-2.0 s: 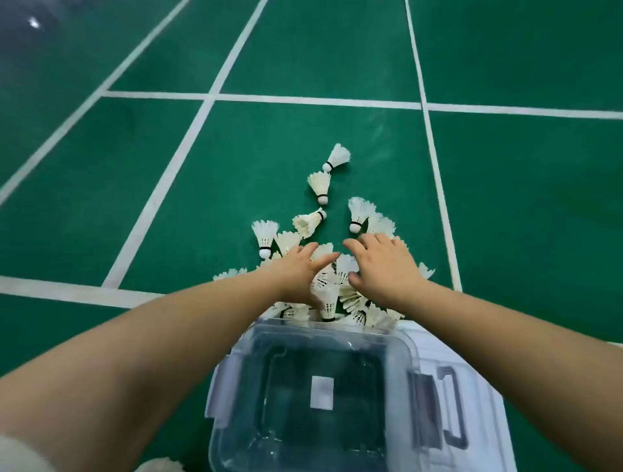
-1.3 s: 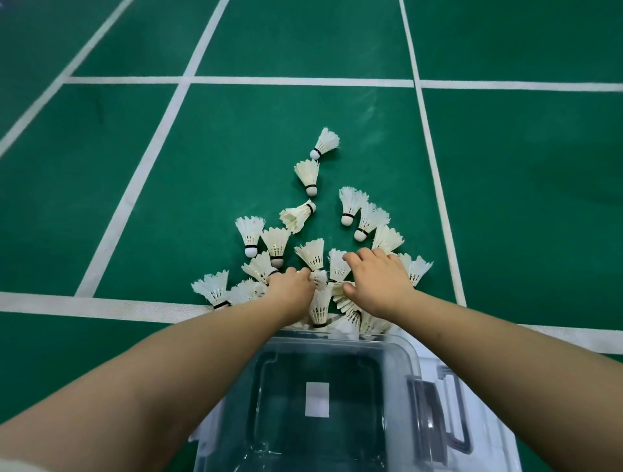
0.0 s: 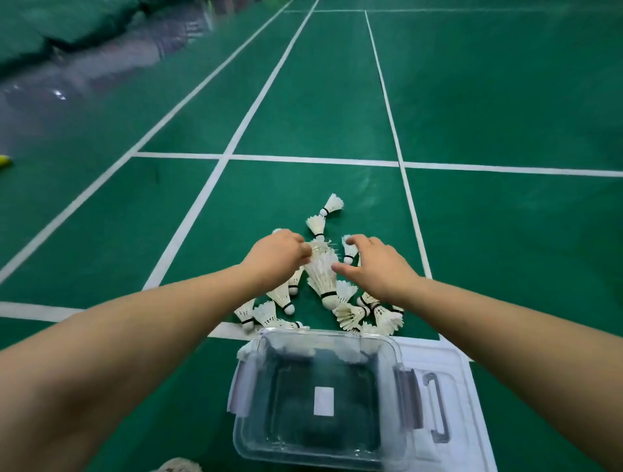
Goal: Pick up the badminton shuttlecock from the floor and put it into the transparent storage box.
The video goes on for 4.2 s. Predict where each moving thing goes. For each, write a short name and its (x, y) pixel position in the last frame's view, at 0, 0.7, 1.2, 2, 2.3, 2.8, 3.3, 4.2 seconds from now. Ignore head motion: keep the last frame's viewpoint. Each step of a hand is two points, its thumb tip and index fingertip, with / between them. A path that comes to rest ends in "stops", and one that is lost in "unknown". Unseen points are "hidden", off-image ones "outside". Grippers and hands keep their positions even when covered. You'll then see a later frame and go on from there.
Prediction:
white feather shuttlecock: (324, 280) (314, 304) (299, 367) (290, 366) (291, 370) (300, 388) (300, 388) (301, 381)
white feather shuttlecock: (317, 252) (285, 247) (283, 312) (292, 305) (295, 312) (310, 315) (339, 374) (326, 379)
white feather shuttlecock: hidden (281, 235) (277, 304) (287, 298) (291, 305) hidden hidden hidden
left hand: (310, 252)/(300, 257) (271, 244)/(265, 243) (274, 314)/(266, 316) (284, 307)/(278, 308) (286, 312)/(281, 313) (302, 323)/(297, 317) (323, 378)/(324, 366) (286, 386)/(305, 354)
right hand: (331, 263)/(348, 236) (288, 277)/(305, 259) (303, 345)/(305, 364) (298, 355)/(296, 361) (300, 357)/(304, 361) (320, 364)/(344, 337) (320, 384)/(327, 335) (310, 389)/(335, 368)

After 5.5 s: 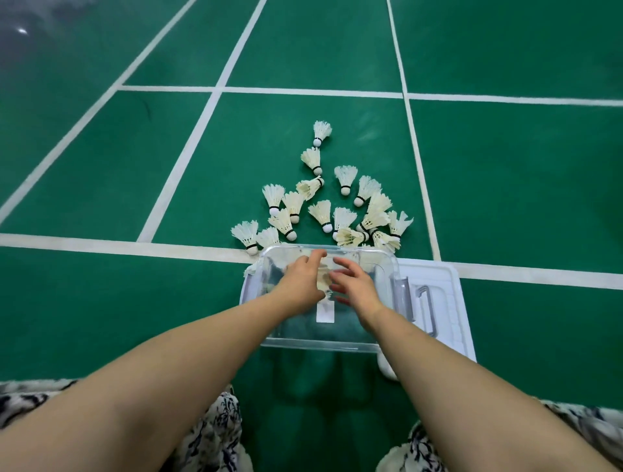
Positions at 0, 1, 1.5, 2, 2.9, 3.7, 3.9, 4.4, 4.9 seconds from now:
white feather shuttlecock: (325, 270) (334, 278) (354, 279) (336, 287) hidden (331, 293) stops
white feather shuttlecock: (399, 225) (399, 225) (399, 225) (399, 225) (399, 225) (399, 225) (399, 225) (415, 229) (439, 247)
left hand: (323, 292)/(325, 252) (331, 284)/(324, 261) (315, 299)/(308, 255) (316, 306)/(312, 276) (320, 258)/(322, 252) (384, 262)/(379, 219) (385, 268)/(380, 228) (382, 238)/(377, 233) (381, 223)/(379, 225)
right hand: (328, 274)/(329, 261) (330, 265)/(336, 258) (347, 277)/(369, 267) (328, 283)/(345, 276) (326, 273)/(332, 255) (407, 234)/(423, 212) (407, 238)/(423, 217) (402, 247)/(413, 227) (400, 241)/(411, 224)

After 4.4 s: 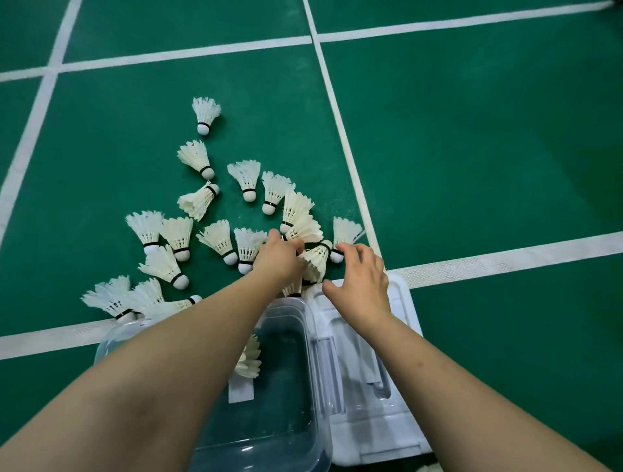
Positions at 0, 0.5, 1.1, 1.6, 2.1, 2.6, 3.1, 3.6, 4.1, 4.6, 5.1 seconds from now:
white feather shuttlecock: (293, 285) (291, 274) (227, 262) (110, 365) (156, 410) (243, 381) (249, 371) (236, 367) (206, 420) stops
white feather shuttlecock: (315, 261) (317, 256) (255, 185) (142, 252) (130, 298) (182, 357) (194, 381) (198, 378) (200, 385) (207, 401) (266, 365)
white feather shuttlecock: hidden hidden (208, 187) (65, 259) (71, 294) (143, 333) (166, 356) (173, 353) (170, 360) (172, 369) (176, 366)
white feather shuttlecock: (345, 236) (378, 257) (367, 263) stops
left hand: (303, 259)/(298, 250) (295, 242)/(295, 244) (218, 195)/(225, 192) (82, 274)/(104, 262) (82, 308)/(97, 305) (144, 357)/(149, 355) (170, 372)/(173, 372) (175, 371)/(177, 373) (174, 377)/(175, 372) (181, 385)/(184, 381) (181, 388)/(188, 378)
right hand: (325, 278)/(337, 242) (320, 272)/(333, 240) (223, 249)/(267, 188) (89, 315)/(179, 229) (169, 374)/(187, 336) (256, 375)/(262, 370) (263, 354)/(275, 349) (252, 360)/(255, 349) (221, 399)/(239, 325) (192, 431)/(187, 360) (266, 377)/(268, 333)

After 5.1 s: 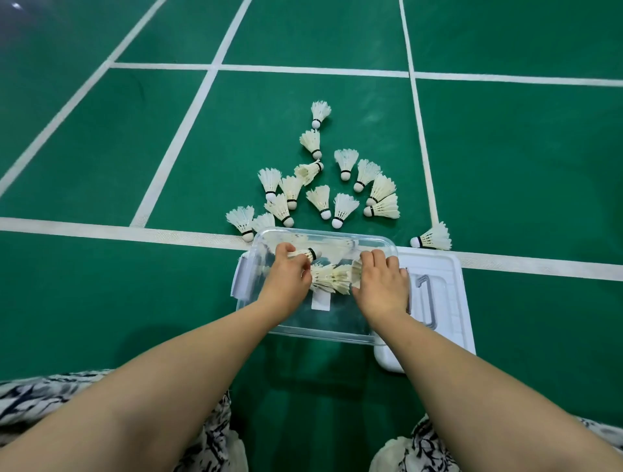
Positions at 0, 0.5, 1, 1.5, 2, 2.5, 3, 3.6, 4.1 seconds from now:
white feather shuttlecock: (357, 273) (345, 275) (348, 271) (344, 269) (351, 277) (350, 276) (351, 278) stops
white feather shuttlecock: (303, 255) (295, 260) (299, 258) (300, 262) (296, 262) (303, 262) (331, 268) (309, 303) (285, 316)
left hand: (306, 267)/(306, 267) (297, 271)/(297, 271) (301, 271)/(300, 270) (301, 276)/(299, 276) (296, 275)/(295, 276) (290, 275)/(298, 262) (326, 276)/(334, 240) (297, 250)/(302, 247) (295, 241)/(302, 238)
right hand: (357, 281)/(363, 253) (352, 275)/(360, 258) (347, 268)/(368, 256) (351, 262)/(371, 255) (348, 288)/(372, 264) (344, 281)/(360, 253) (330, 280)/(329, 252) (305, 313)/(315, 291) (283, 327)/(302, 311)

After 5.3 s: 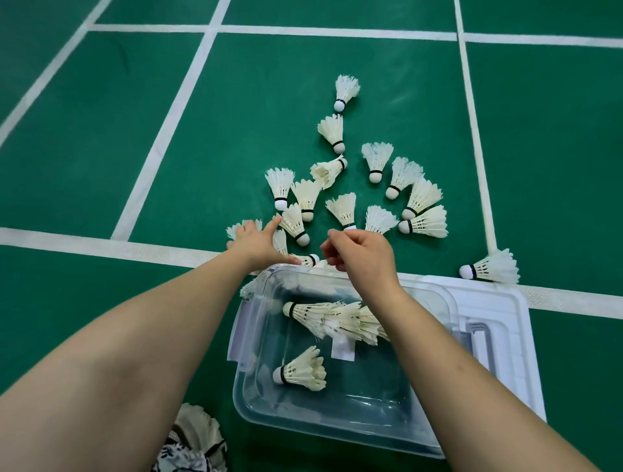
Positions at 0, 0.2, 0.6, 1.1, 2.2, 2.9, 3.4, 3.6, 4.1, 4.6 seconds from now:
white feather shuttlecock: (303, 262) (303, 262) (303, 262) (296, 259) (303, 225) (367, 343) (351, 371) (340, 366) (317, 370) (325, 369)
white feather shuttlecock: (278, 241) (278, 241) (281, 250) hidden (284, 235) (334, 322) (343, 309) (338, 297) (336, 290) (351, 298)
white feather shuttlecock: (241, 231) (241, 231) (258, 229) (259, 230) (263, 175) (308, 223) (321, 231) (317, 228) (315, 227) (330, 221)
left hand: (302, 262)/(278, 216) (299, 258)/(285, 223) (290, 264)/(287, 241) (277, 248)/(279, 248) (281, 208)/(271, 208) (348, 294)/(332, 283) (344, 300)/(337, 284) (333, 292)/(333, 275) (331, 286)/(333, 270) (347, 293)/(348, 275)
right hand: (329, 231)/(321, 251) (325, 231)/(317, 252) (326, 234)/(317, 253) (326, 235)/(316, 255) (324, 246)/(337, 211) (357, 323)/(372, 287) (343, 356)/(368, 325) (339, 352)/(368, 338) (306, 380)/(337, 346) (336, 370)/(347, 341)

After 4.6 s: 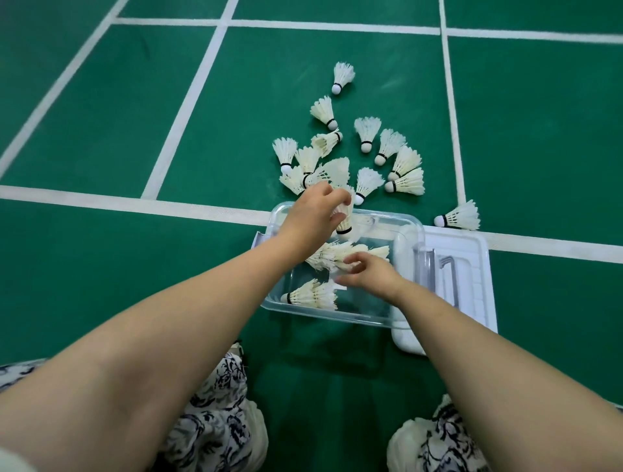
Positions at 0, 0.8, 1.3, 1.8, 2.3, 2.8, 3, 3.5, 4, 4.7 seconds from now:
white feather shuttlecock: (344, 217) (371, 285) (365, 271) (356, 274) (339, 291) (342, 293) stops
white feather shuttlecock: (328, 174) (367, 233) (354, 216) (340, 212) (334, 215) (335, 216) (351, 247) (366, 264) (366, 270) (353, 294)
left hand: (340, 212)/(342, 201) (363, 268)/(383, 252) (349, 250)/(368, 235) (331, 238)/(352, 225) (323, 241)/(341, 227) (328, 243)/(345, 228) (332, 247)/(348, 231) (353, 272)/(363, 262) (354, 257)/(365, 242) (306, 226)/(315, 210)
right hand: (332, 279)/(341, 264) (363, 275)/(378, 207) (361, 265)/(378, 215) (349, 284)/(359, 255) (339, 305)/(344, 276) (331, 298)/(344, 254) (340, 271)/(360, 233) (350, 279)/(341, 236) (368, 282)/(365, 252) (343, 302)/(362, 270)

